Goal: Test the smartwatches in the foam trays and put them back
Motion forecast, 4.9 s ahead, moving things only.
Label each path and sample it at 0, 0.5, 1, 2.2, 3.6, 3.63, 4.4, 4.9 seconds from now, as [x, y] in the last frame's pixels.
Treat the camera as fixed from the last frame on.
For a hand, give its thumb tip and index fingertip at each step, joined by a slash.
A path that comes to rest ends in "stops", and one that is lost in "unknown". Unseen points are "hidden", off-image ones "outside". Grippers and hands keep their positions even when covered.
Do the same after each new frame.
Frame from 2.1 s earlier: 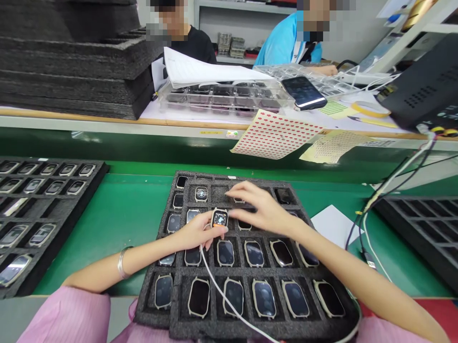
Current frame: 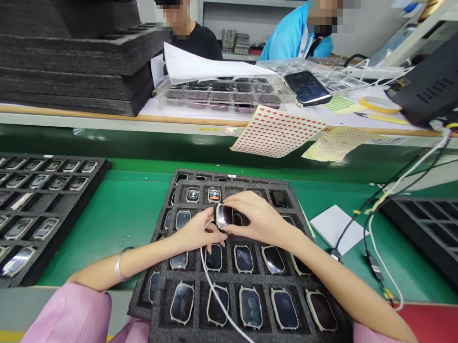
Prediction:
silver smartwatch: [224, 215] [220, 219] [219, 218] [227, 215] [236, 197] stops
silver smartwatch: [255, 191] [255, 191] [255, 191] [255, 191] [237, 214] stops
left hand: [231, 237]/[226, 219] [229, 227]/[227, 222] [226, 224]/[226, 219] [229, 227]/[226, 218] [241, 227]/[239, 220] [241, 226]/[239, 220] [239, 224]/[237, 223] [237, 222]/[234, 228]
right hand: [226, 222]/[224, 208] [221, 228]/[213, 211] [219, 231]/[214, 208] [226, 220]/[225, 203] [235, 224]/[229, 212] [234, 225]/[229, 212] [233, 233]/[227, 209] [230, 233]/[228, 211]

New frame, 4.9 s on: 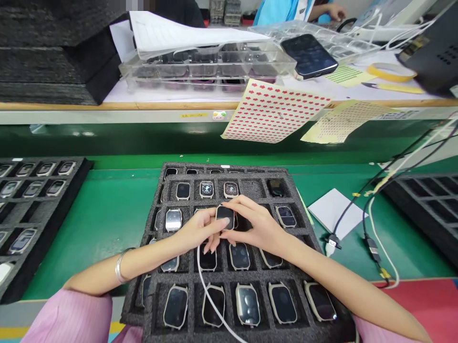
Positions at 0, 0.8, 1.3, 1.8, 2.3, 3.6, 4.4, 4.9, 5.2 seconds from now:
silver smartwatch: [225, 217] [226, 227] [227, 227] [226, 224] [223, 218] [204, 234] [220, 235] [218, 230] [246, 197]
stacked black foam watch trays: [232, 252] [232, 252] [232, 252] [232, 252] [232, 252] [224, 256] [219, 264] stops
left hand: [230, 219]/[228, 224] [227, 227]/[232, 235] [231, 232]/[231, 230] [231, 227]/[232, 222] [233, 223]/[230, 218] [215, 242]/[211, 238] [227, 238]/[227, 243] unknown
right hand: [223, 232]/[220, 207] [235, 229]/[221, 213] [236, 235]/[221, 214] [231, 236]/[220, 210] [223, 226]/[218, 207] [287, 218]/[290, 202] [228, 244]/[213, 220] [220, 237]/[210, 215] [240, 207]/[235, 190]

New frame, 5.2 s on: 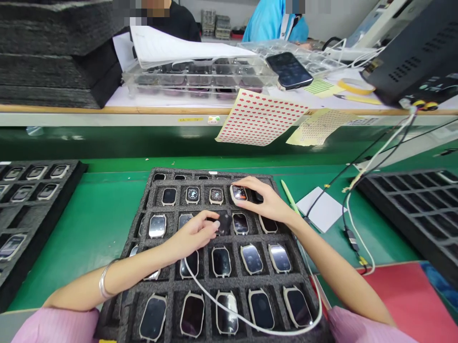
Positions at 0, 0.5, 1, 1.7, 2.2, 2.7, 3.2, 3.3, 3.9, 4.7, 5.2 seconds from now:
black charging dock with white cable: [223, 223] [214, 217] hidden hidden hidden hidden hidden hidden [213, 242] [215, 227] [217, 231]
black smartwatch: [261, 191] [260, 194] [215, 216] [210, 224] [211, 227] [214, 232] [214, 230] [214, 230] [217, 242] [266, 191] [261, 193]
left hand: [222, 220]/[218, 223] [216, 215]/[216, 226] [218, 226]/[225, 219] [219, 229]/[219, 222] [220, 230]/[218, 224] [221, 236]/[221, 226] [220, 235]/[220, 225] [220, 235]/[220, 224] [222, 253]/[226, 240] [226, 242]/[225, 223] [229, 252]/[226, 235]
right hand: [234, 203]/[229, 188] [259, 199]/[253, 190] [217, 227]/[210, 206] [209, 237]/[206, 211] [211, 237]/[206, 213] [214, 240]/[208, 220] [214, 240]/[208, 219] [214, 240]/[208, 219] [226, 253]/[215, 233] [260, 201]/[257, 186] [269, 228]/[259, 216]

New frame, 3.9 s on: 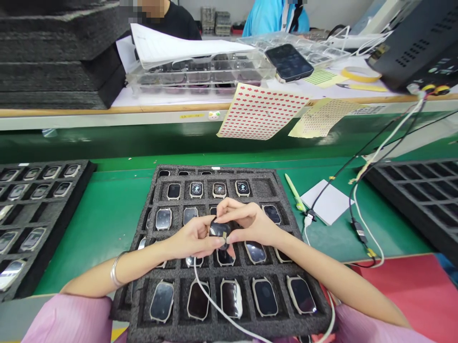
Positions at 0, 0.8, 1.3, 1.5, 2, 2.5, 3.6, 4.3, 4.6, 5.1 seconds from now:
black charging dock with white cable: [217, 232] [219, 219] [221, 222] [224, 227] hidden hidden hidden hidden hidden hidden
black smartwatch: [220, 231] [269, 184] [264, 187] stops
silver smartwatch: [271, 214] [271, 214] [271, 215] [271, 212] [222, 226] [219, 227] [218, 231] [221, 225] stops
left hand: [225, 241]/[230, 230] [230, 232]/[229, 215] [233, 241]/[230, 226] [235, 249]/[234, 231] [231, 250]/[232, 227] [230, 234]/[226, 227] [225, 238]/[227, 241] [226, 227]/[232, 231] [226, 229]/[226, 232] [224, 230]/[218, 229]
right hand: [230, 241]/[219, 222] [263, 194]/[260, 179] [273, 220]/[263, 209] [271, 219]/[264, 206] [226, 236]/[218, 218] [225, 236]/[213, 218] [227, 233]/[218, 219] [229, 228]/[221, 210] [229, 229]/[220, 212] [223, 238]/[215, 213]

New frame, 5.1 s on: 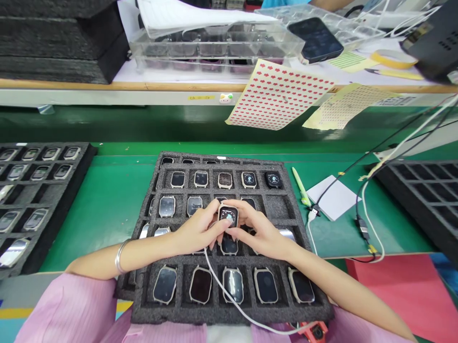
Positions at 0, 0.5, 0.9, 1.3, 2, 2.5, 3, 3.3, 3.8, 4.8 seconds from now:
black charging dock with white cable: hidden hidden hidden hidden hidden hidden [233, 223] [220, 220] [219, 218] hidden
silver smartwatch: [228, 216] [231, 221] [230, 221] [230, 222] [230, 223] [231, 226] [287, 203] [283, 209] [281, 209] [276, 208]
silver smartwatch: [250, 203] [250, 203] [250, 203] [250, 203] [250, 203] [250, 203] [250, 203] [250, 203] [249, 204] [218, 222]
left hand: [231, 221]/[224, 219] [233, 225]/[223, 237] [234, 226]/[218, 242] [234, 228]/[216, 242] [235, 230]/[215, 242] [238, 239]/[233, 234] [236, 230]/[226, 233] [227, 220]/[224, 224] [224, 243]/[228, 223] [227, 230]/[225, 225]
right hand: [229, 228]/[222, 203] [232, 230]/[225, 205] [231, 232]/[225, 205] [231, 233]/[223, 206] [231, 235]/[224, 208] [230, 233]/[226, 211] [278, 210]/[278, 193] [278, 212]/[274, 200] [247, 213]/[245, 199] [217, 233]/[213, 212]

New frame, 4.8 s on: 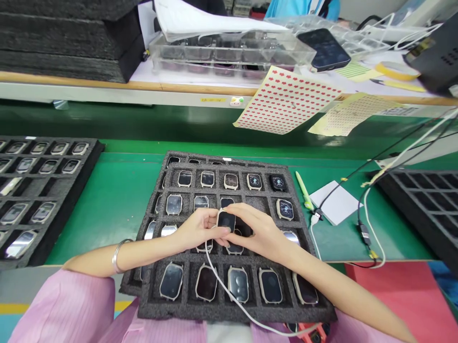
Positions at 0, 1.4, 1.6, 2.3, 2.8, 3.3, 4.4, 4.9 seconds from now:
silver smartwatch: [226, 222] [226, 223] [228, 229] [227, 221] [226, 223] [230, 231] [261, 209] [256, 207]
left hand: [236, 229]/[232, 226] [228, 221]/[232, 232] [229, 230]/[231, 242] [233, 225]/[228, 225] [233, 226]/[230, 223] [235, 234]/[232, 233] [231, 240]/[229, 232] [227, 243]/[228, 226]
right hand: [225, 232]/[222, 212] [232, 216]/[223, 211] [236, 229]/[226, 215] [226, 233]/[222, 207] [225, 234]/[221, 208] [239, 220]/[226, 216] [253, 214]/[248, 201] [230, 211]/[227, 195]

